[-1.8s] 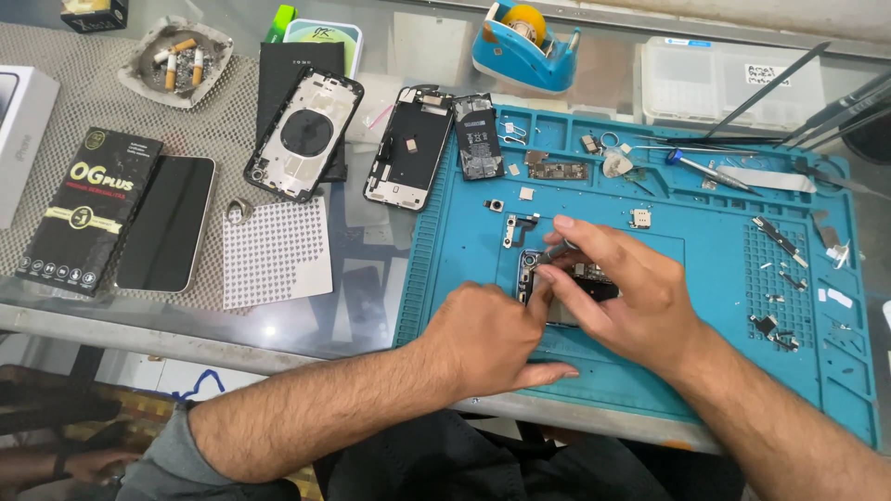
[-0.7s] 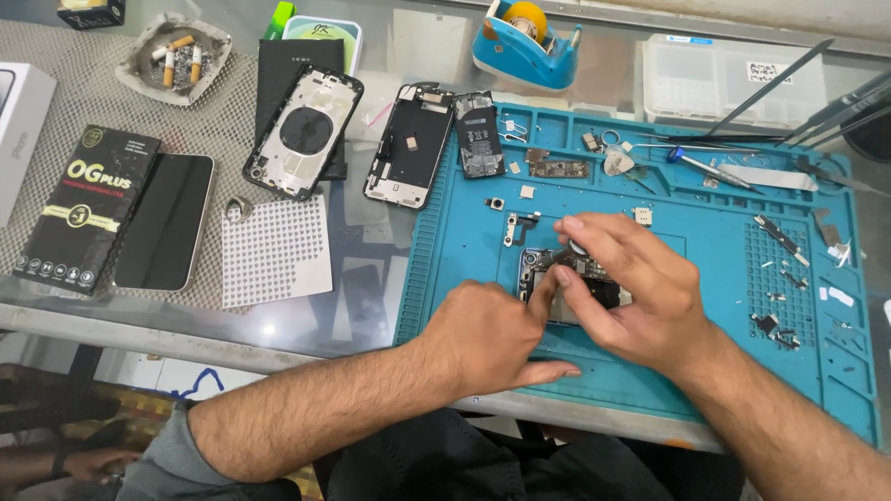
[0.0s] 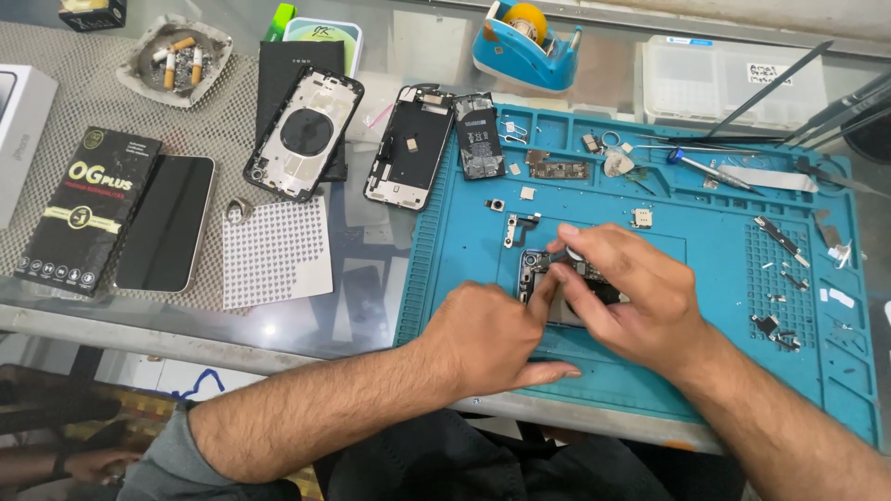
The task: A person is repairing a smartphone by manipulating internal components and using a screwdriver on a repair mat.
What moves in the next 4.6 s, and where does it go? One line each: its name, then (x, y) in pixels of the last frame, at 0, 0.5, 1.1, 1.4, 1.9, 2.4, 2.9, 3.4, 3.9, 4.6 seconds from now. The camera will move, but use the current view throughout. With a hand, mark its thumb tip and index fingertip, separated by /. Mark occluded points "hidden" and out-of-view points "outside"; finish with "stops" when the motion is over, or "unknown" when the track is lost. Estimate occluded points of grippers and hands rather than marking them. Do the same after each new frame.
silver precision screwdriver: (562, 255) (562, 255) (666, 192) (691, 173) (683, 178) (654, 196) (645, 203) (587, 254) (586, 267) (571, 291)
left hand: (573, 376)/(555, 268) (573, 375)/(553, 267) (572, 376)/(561, 269) (563, 326)/(546, 258) (504, 242)/(521, 225) (527, 284)/(547, 258) (526, 278)/(544, 258) (515, 278)/(536, 256) (512, 276)/(533, 255) (509, 272)/(530, 254)
right hand: (556, 270)/(562, 232) (554, 270)/(561, 232) (659, 206)/(724, 138) (688, 182)/(767, 111) (663, 198)/(672, 172) (638, 211)/(650, 171) (631, 218)/(644, 174) (582, 256)/(572, 242) (591, 265)/(566, 255) (573, 290)/(552, 262)

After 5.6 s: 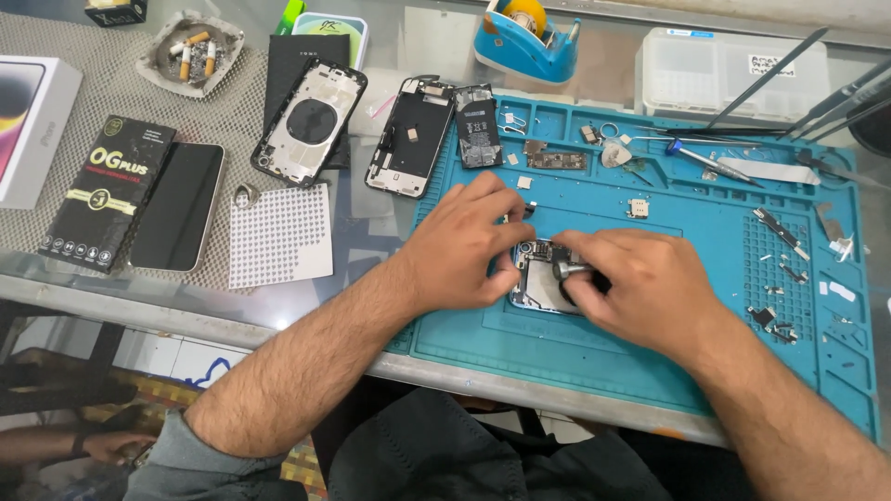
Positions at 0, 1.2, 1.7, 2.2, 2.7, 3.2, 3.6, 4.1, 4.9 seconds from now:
silver precision screwdriver: (576, 270) (696, 155) (694, 146) (642, 158) (610, 150) (598, 158) (613, 171) (606, 176) (614, 187)
left hand: (502, 257)/(527, 240) (510, 240)/(482, 253) (508, 229)/(484, 242) (509, 230)/(489, 238) (511, 239)/(507, 230) (506, 236)/(505, 232) (539, 229)/(527, 215) (542, 229)/(545, 205) (541, 229)/(546, 212)
right hand: (584, 263)/(560, 240) (697, 169)/(676, 163) (664, 163)/(701, 123) (622, 177)/(695, 93) (595, 172)/(637, 96) (586, 177)/(622, 105) (599, 188)/(659, 111) (593, 195)/(650, 115) (591, 210)/(665, 135)

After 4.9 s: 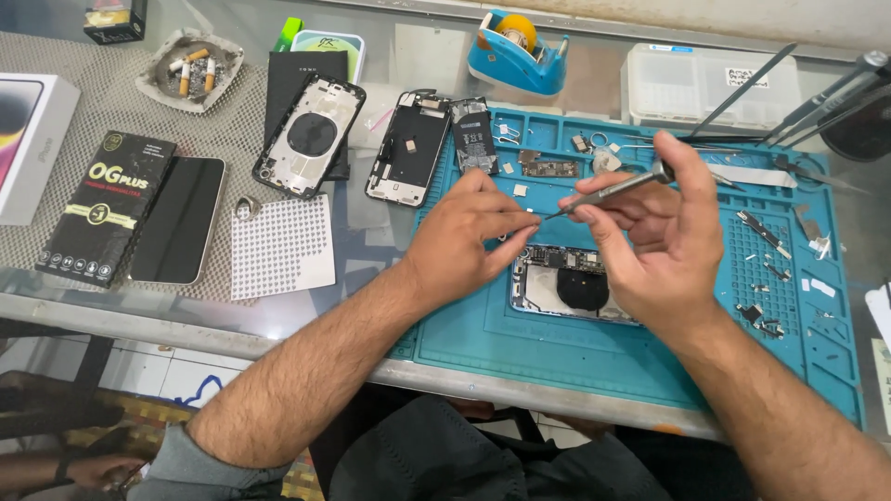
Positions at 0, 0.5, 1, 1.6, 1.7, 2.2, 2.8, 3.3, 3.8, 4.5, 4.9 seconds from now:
silver precision screwdriver: (608, 192) (592, 200) (591, 201) (605, 229) (603, 230) (585, 236) (572, 245) (573, 240) (575, 245) stops
left hand: (539, 235)/(543, 218) (540, 237)/(545, 219) (542, 239)/(545, 222) (514, 231)/(529, 221) (511, 229)/(525, 220) (504, 222)/(516, 213) stops
right hand: (587, 215)/(655, 143) (572, 224)/(624, 155) (567, 222)/(623, 154) (587, 250)/(630, 188) (583, 255)/(625, 192) (568, 257)/(600, 197) (557, 264)/(579, 217) (564, 258)/(576, 211) (566, 258)/(573, 218) (565, 259)/(574, 220) (561, 259)/(573, 225)

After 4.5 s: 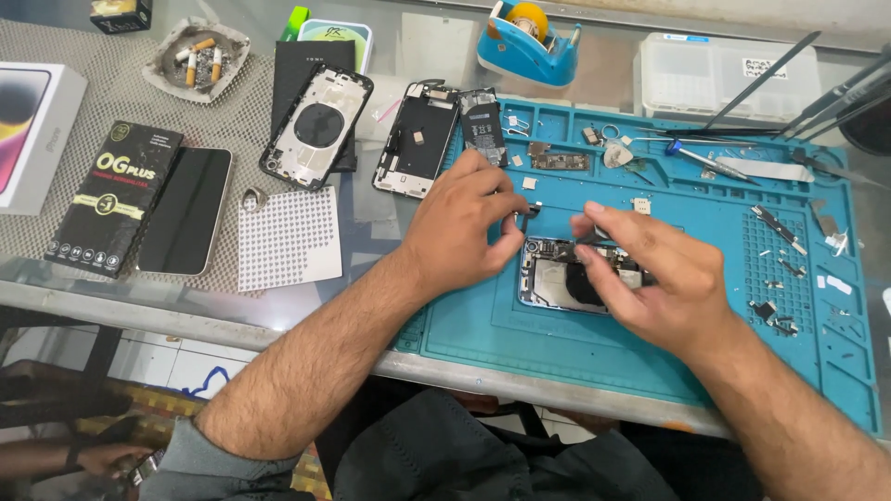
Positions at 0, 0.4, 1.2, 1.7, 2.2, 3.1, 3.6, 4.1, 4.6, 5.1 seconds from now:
silver precision screwdriver: (590, 237) (586, 241) (586, 239) (586, 237) (583, 241) (656, 189) (679, 169) (677, 170) (697, 158) (664, 132)
left hand: (515, 219)/(526, 209) (515, 219)/(528, 208) (514, 218)/(527, 208) (515, 218)/(527, 209) (515, 219)/(525, 208) (515, 219)/(527, 210) (503, 203)/(519, 197) (505, 202)/(517, 200) (495, 194)/(510, 187) (493, 193)/(507, 189)
right hand: (576, 252)/(587, 213) (572, 253)/(586, 217) (575, 254)/(583, 216) (577, 251)/(583, 208) (571, 253)/(582, 216) (636, 213)/(697, 134) (652, 192)/(747, 102) (649, 194)/(747, 111) (663, 178)/(768, 102) (646, 156)/(657, 107)

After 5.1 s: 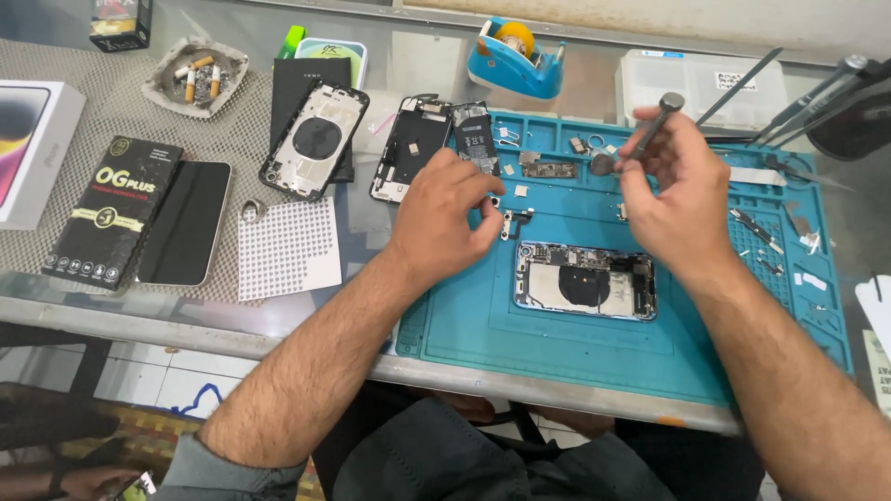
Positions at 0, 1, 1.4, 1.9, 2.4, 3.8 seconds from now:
silver precision screwdriver: (647, 136) (595, 204) (603, 189) (628, 161) (657, 141) (651, 149)
left hand: (489, 196)/(501, 192) (489, 199)/(504, 197) (493, 201)/(503, 197) (488, 198)/(500, 194) (484, 190)/(494, 181) (504, 175)/(520, 161)
right hand: (632, 159)/(640, 113) (606, 217)/(579, 192) (614, 199)/(585, 178) (637, 176)/(606, 160) (647, 149)/(651, 129) (623, 176)/(696, 95)

